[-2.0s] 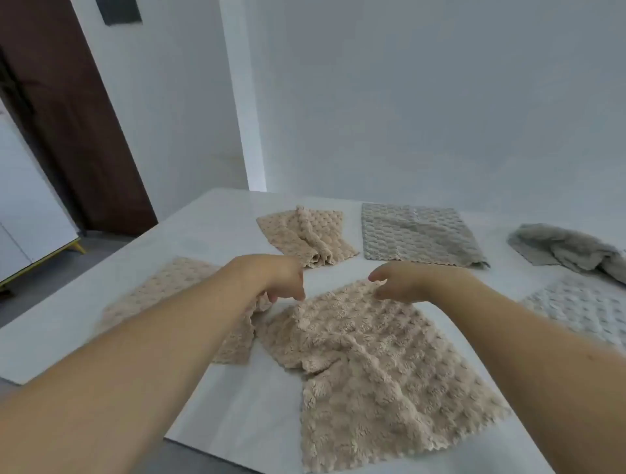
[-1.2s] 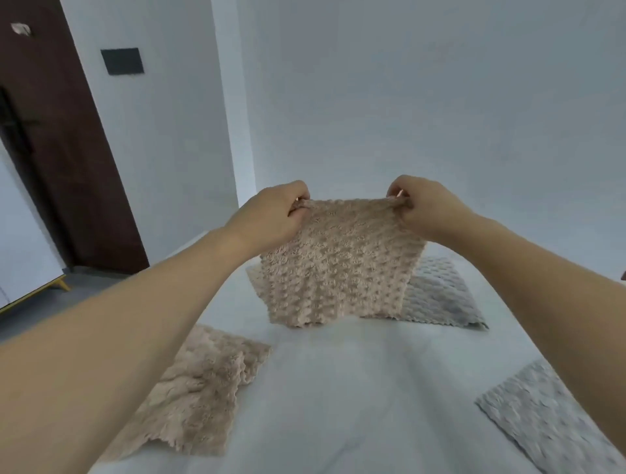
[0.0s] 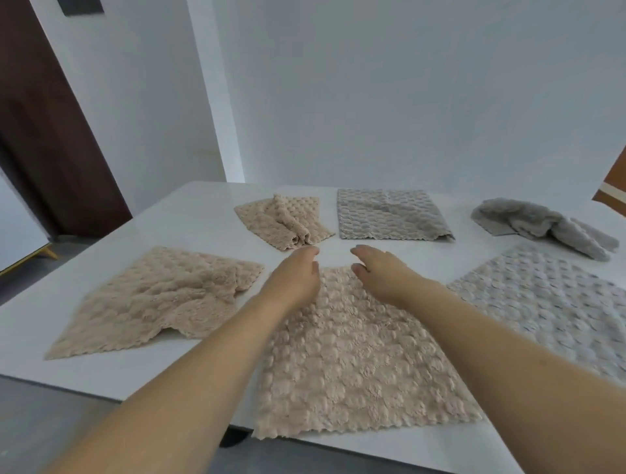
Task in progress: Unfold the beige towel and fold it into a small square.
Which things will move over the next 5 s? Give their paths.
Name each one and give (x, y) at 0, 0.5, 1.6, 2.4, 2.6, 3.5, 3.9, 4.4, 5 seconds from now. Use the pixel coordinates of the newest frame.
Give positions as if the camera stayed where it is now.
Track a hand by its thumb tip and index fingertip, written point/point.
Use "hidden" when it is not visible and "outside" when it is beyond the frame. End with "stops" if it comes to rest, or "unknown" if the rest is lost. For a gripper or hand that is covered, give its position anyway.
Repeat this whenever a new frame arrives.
beige textured towel: (357, 352) (357, 352) (357, 352) (357, 352) (357, 352) (354, 333) (348, 303) stops
left hand: (316, 259)/(318, 244) (332, 280)/(325, 259) (337, 312)/(326, 283) (322, 356)/(313, 315) (316, 356)/(303, 318) (306, 318)/(306, 331) (306, 269)/(307, 273) (304, 265)/(304, 271) (305, 267)/(301, 271)
right hand: (354, 263)/(353, 247) (353, 276)/(356, 258) (363, 304)/(366, 279) (401, 343)/(401, 308) (408, 341)/(412, 308) (422, 316)/(436, 327) (398, 265)/(401, 274) (396, 262)/(397, 267) (399, 258)/(396, 258)

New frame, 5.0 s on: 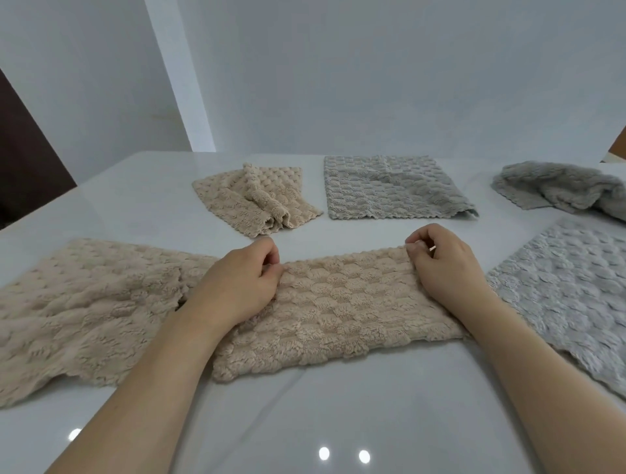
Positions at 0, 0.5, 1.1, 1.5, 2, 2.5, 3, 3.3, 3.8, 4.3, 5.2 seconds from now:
beige textured towel: (344, 308) (348, 307) (342, 305) (347, 305) (337, 302) (330, 306) (323, 307) (328, 309) (324, 365) (349, 369) (350, 298)
left hand: (283, 261)/(277, 268) (283, 237)/(300, 227) (298, 303)/(282, 268) (327, 300)/(316, 263) (326, 288)/(316, 257) (273, 295)/(261, 262) (284, 312)/(276, 269) (248, 371)/(252, 319) outside (248, 441)/(281, 416) (323, 230)/(322, 246)
right hand: (412, 244)/(408, 244) (406, 241)/(395, 223) (388, 286)/(392, 255) (388, 285)/(391, 254) (342, 287)/(340, 254) (383, 285)/(388, 254) (351, 286)/(355, 254) (350, 289)/(354, 255) (374, 313)/(374, 299) outside/(348, 464) (396, 250)/(404, 270)

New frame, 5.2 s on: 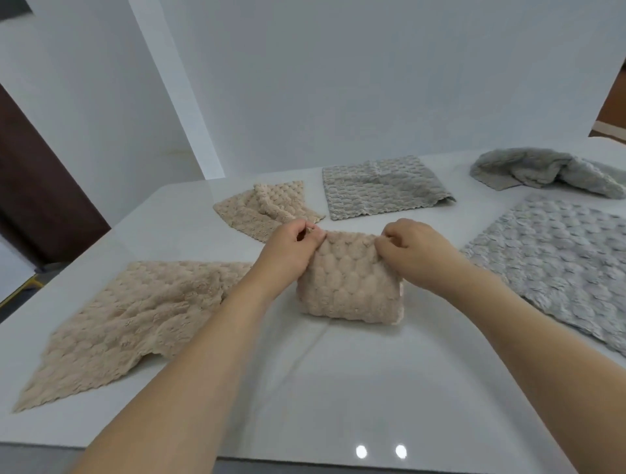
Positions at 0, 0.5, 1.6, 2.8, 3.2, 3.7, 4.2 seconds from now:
beige textured towel: (350, 278) (355, 284) (359, 255) (351, 247) (348, 248) (357, 256) (357, 262)
left hand: (323, 228)/(324, 240) (338, 241)/(333, 247) (337, 250)/(334, 256) (386, 270)/(364, 261) (362, 280)/(361, 259) (364, 247)/(361, 262) (387, 287)/(339, 229)
right hand: (380, 236)/(389, 251) (352, 227)/(371, 236) (366, 217)/(381, 230) (364, 218)/(381, 240) (364, 219)/(384, 237) (370, 225)/(366, 223) (367, 231)/(349, 220)

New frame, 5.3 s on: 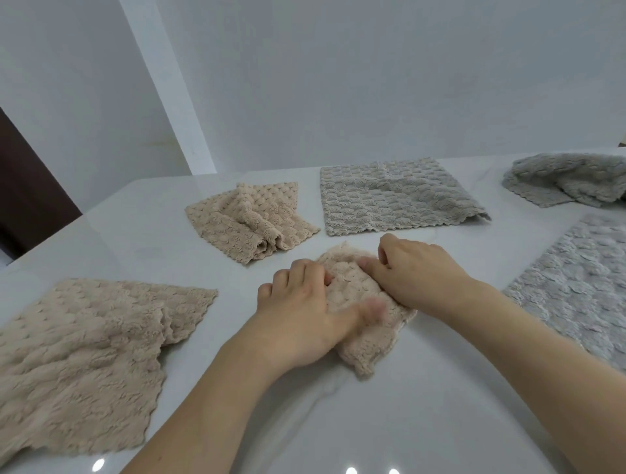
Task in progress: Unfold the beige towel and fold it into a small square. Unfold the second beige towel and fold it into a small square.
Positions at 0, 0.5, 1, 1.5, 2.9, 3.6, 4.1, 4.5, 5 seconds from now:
beige textured towel: (357, 303) (355, 306) (359, 312) (355, 278) (68, 224) (86, 247) (73, 242) (54, 245) (54, 245)
beige textured towel: (88, 357) (88, 357) (88, 357) (88, 357) (88, 357) (88, 357) (88, 357) (113, 368) (93, 197)
left hand: (380, 300)/(333, 282) (389, 336)/(326, 256) (340, 258)/(315, 281) (311, 248)/(303, 243) (10, 200)/(7, 224) (51, 228)/(38, 247) (29, 237)/(33, 227) (73, 294)/(79, 292) outside
right hand: (361, 251)/(386, 261) (370, 252)/(382, 252) (363, 244)/(402, 272) (399, 207)/(400, 222) (85, 198)/(97, 203) (111, 225)/(117, 228) (122, 227)/(134, 224) (119, 318)/(149, 309) (170, 61)/(156, 45)

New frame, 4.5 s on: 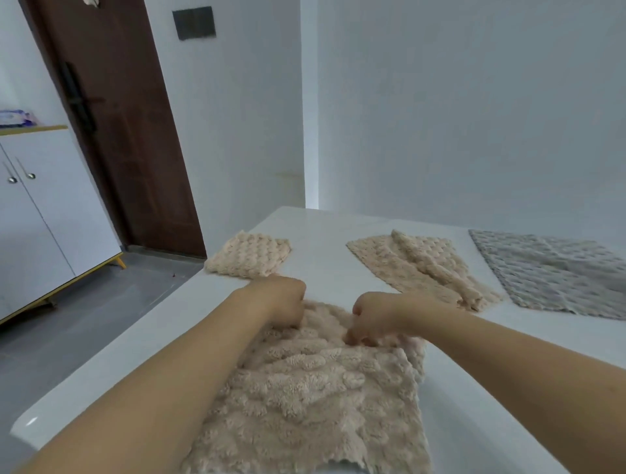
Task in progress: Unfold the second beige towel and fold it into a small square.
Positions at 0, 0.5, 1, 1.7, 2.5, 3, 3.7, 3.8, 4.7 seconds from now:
beige textured towel: (318, 386) (474, 255) outside outside stops
left hand: (290, 307)/(291, 307) (377, 162)/(380, 155) outside (536, 328)/(516, 305) (495, 362)/(469, 325) (525, 371)/(485, 323) (466, 418)/(432, 367) (482, 415)/(443, 361) (490, 431)/(445, 368)
right hand: (343, 342)/(364, 340) (549, 158)/(545, 146) outside (568, 345)/(549, 310) (595, 375)/(578, 338) (608, 380)/(593, 334) outside outside outside

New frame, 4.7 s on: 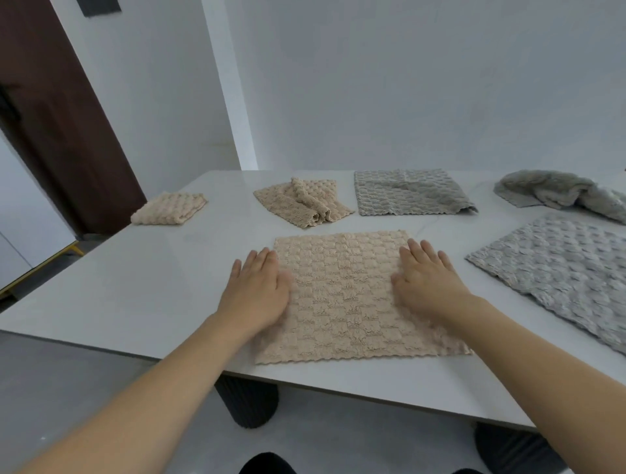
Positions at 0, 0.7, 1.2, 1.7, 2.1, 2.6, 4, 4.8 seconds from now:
beige textured towel: (347, 295) (347, 295) (347, 295) (347, 295) (347, 295) (351, 295) (338, 266) (340, 266)
left hand: (284, 268)/(272, 245) (332, 243)/(325, 228) (305, 242)/(298, 225) (297, 286)/(292, 263) (342, 317)/(332, 283) (316, 353)/(327, 335) (295, 236)/(285, 245) (278, 238)/(288, 239)
right hand: (397, 268)/(404, 241) (358, 243)/(359, 225) (380, 240)/(384, 217) (393, 269)/(397, 248) (378, 300)/(380, 270) (364, 365)/(370, 336) (370, 230)/(380, 232) (380, 228)/(389, 228)

